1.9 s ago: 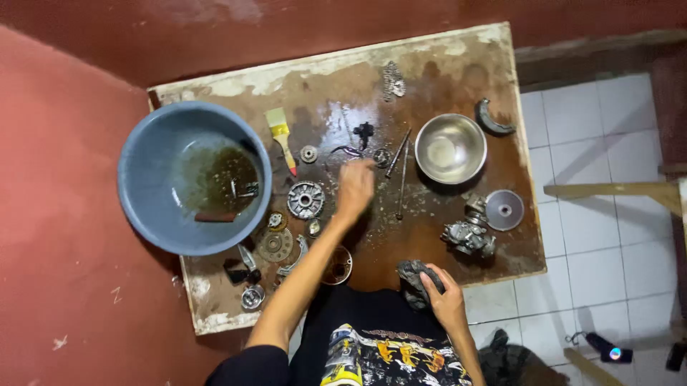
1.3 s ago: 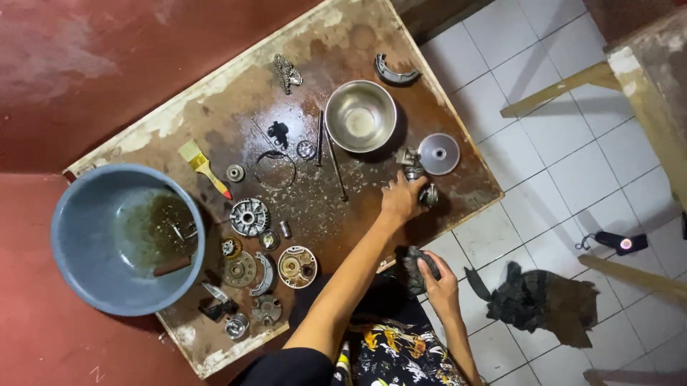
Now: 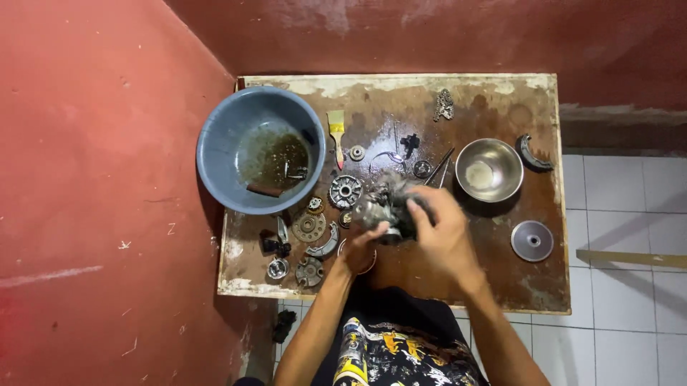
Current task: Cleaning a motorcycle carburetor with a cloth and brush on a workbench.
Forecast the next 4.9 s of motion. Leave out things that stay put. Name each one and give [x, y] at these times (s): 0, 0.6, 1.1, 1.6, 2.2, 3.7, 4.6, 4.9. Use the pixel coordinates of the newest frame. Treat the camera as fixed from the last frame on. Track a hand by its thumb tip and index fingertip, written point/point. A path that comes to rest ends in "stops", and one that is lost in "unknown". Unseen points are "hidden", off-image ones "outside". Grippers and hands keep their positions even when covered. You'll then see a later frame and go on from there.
metal carburetor: [380, 212] [383, 221] [399, 227] [409, 223] [400, 224] [405, 264] [389, 273] [392, 270]
dark gray cloth: [409, 209] [420, 221] [437, 229] [442, 203] [465, 184] [422, 217] [414, 207] [415, 212]
left hand: [378, 223]/[389, 208] [402, 258]/[382, 222] [408, 267]/[403, 237] [412, 267]/[415, 234] [409, 269]/[408, 237] [398, 291]/[399, 255] [379, 306]/[375, 257] [375, 287]/[373, 238]
right hand: [413, 206]/[413, 193] [432, 217]/[426, 197] [444, 238]/[429, 218] [447, 201]/[439, 181] [479, 171]/[482, 154] [428, 203]/[429, 191] [427, 203]/[424, 194] [438, 229]/[426, 210]

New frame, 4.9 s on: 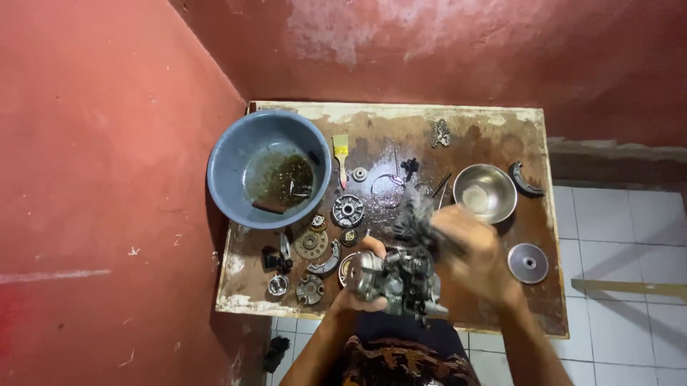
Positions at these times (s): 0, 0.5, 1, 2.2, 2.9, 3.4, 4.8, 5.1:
metal carburetor: [397, 281] [392, 266] [398, 265] [386, 244] [397, 244] [382, 246] [388, 274] [390, 270]
dark gray cloth: [421, 223] [442, 272] [445, 261] [431, 264] [443, 267] [455, 240] [445, 306] [438, 313]
left hand: [381, 297]/[379, 249] [376, 293]/[378, 242] [386, 296]/[381, 247] [412, 287]/[390, 244] [424, 285]/[402, 237] [405, 278]/[381, 236] [349, 291]/[370, 243] [357, 290]/[377, 240]
right hand: [444, 241]/[432, 221] [449, 291]/[437, 270] [458, 269]/[449, 241] [441, 275]/[439, 255] [426, 281]/[431, 259] [468, 247]/[479, 215] [449, 297]/[451, 281] [438, 318]/[440, 302]

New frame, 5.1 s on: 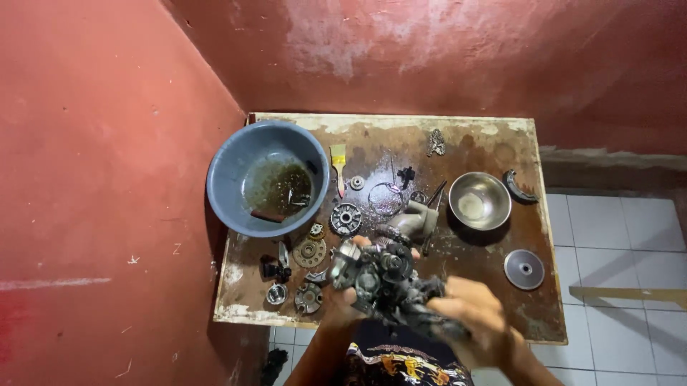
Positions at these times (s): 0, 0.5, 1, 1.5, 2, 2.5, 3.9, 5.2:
metal carburetor: [382, 268] [375, 282] [378, 279] [401, 259] [406, 261] [407, 260] [408, 266] [383, 255]
dark gray cloth: [429, 309] [410, 247] [416, 243] [417, 217] [397, 239] [389, 251] [424, 256] [415, 256]
left hand: [350, 288]/[369, 239] [357, 306]/[365, 258] [368, 315]/[365, 256] [399, 300]/[406, 266] [406, 290]/[414, 268] [405, 291]/[419, 265] [420, 309]/[401, 246] [373, 279]/[373, 240]
right hand: [429, 314]/[430, 298] [425, 269]/[418, 251] [420, 240]/[416, 220] [441, 220]/[426, 207] [410, 246]/[394, 235] [404, 239]/[392, 225] [441, 273]/[415, 254] [434, 286]/[418, 264]

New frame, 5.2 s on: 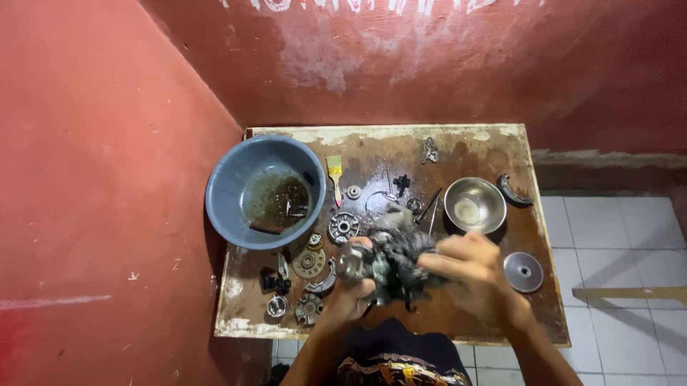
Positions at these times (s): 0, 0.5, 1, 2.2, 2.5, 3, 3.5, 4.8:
metal carburetor: [381, 261] [382, 264] [387, 261] [379, 255] [382, 249] [383, 247] [382, 243] [382, 228]
dark gray cloth: [412, 261] [427, 285] [431, 274] [423, 261] [423, 259] [421, 272] [416, 261] [394, 258]
left hand: [372, 285]/[371, 247] [355, 272]/[372, 238] [378, 279]/[377, 245] [385, 279]/[378, 242] [404, 278]/[387, 242] [410, 278]/[388, 237] [408, 274]/[385, 235] [401, 257]/[397, 230]
right hand: [432, 289]/[415, 268] [434, 291]/[427, 274] [442, 273]/[429, 253] [438, 270]/[425, 251] [438, 275]/[425, 250] [433, 283]/[414, 264] [411, 279]/[415, 246] [395, 282]/[380, 269]

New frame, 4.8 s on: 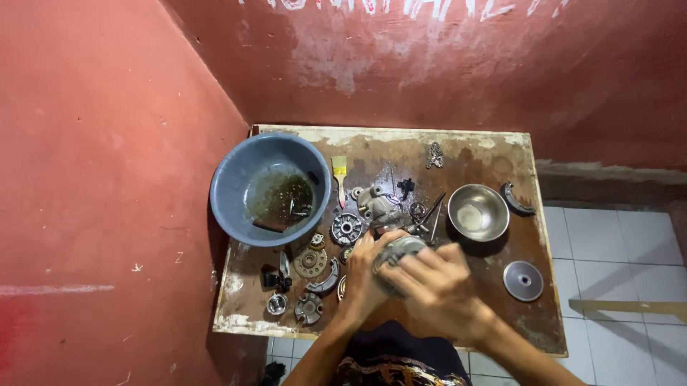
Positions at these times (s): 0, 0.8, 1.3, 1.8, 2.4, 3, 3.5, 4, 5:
metal carburetor: [386, 231] [390, 226] [398, 246] [392, 238] [389, 240] [392, 252] [386, 256] [389, 252] [395, 285]
dark gray cloth: [399, 261] [399, 262] [415, 252] [403, 264] [419, 261] [436, 269] [436, 266] [418, 282] [452, 256]
left hand: [405, 260]/[401, 233] [421, 280]/[399, 238] [418, 282]/[403, 242] [416, 275]/[403, 236] [410, 275]/[397, 237] [412, 282]/[396, 244] [397, 286]/[387, 249] [391, 289]/[388, 248] [384, 319]/[382, 270]
right hand: [399, 284]/[384, 271] [407, 262]/[403, 236] [404, 256]/[398, 241] [433, 260]/[434, 237] [419, 286]/[423, 253] [443, 270]/[437, 257] [448, 271]/[442, 256] [429, 290]/[418, 279] [463, 249]/[464, 233]

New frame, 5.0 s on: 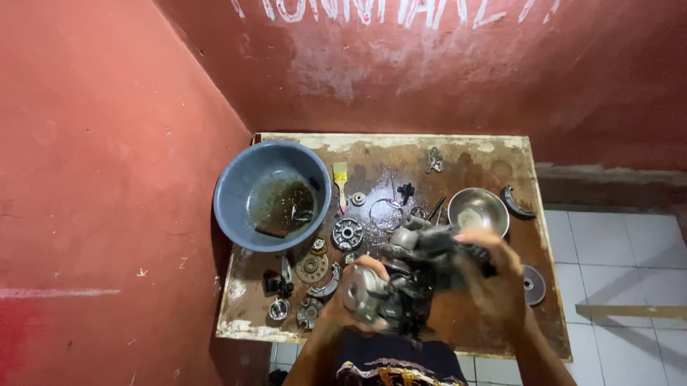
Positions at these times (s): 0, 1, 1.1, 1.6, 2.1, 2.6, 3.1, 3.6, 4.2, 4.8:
metal carburetor: [395, 284] [418, 280] [416, 272] [411, 269] [410, 269] [419, 255] [428, 242] [408, 249] [409, 251] [401, 255]
dark gray cloth: [451, 255] [433, 250] [438, 245] [408, 234] [401, 249] hidden hidden hidden [485, 252] [431, 263]
left hand: [383, 318]/[382, 270] [420, 325]/[425, 298] [425, 322]/[428, 294] [409, 308]/[420, 282] [396, 289]/[421, 274] [402, 278]/[425, 269] [399, 257]/[401, 228] [348, 232]/[402, 209] [366, 222]/[399, 205] [363, 219]/[390, 208]
right hand: [462, 249]/[463, 233] [431, 288]/[416, 281] [431, 255]/[423, 242] [399, 240]/[393, 232] [395, 241]/[392, 232] [410, 238]/[424, 207] [448, 233]/[454, 224] [438, 247]/[443, 239] [441, 248]/[478, 232] [416, 303]/[433, 280]

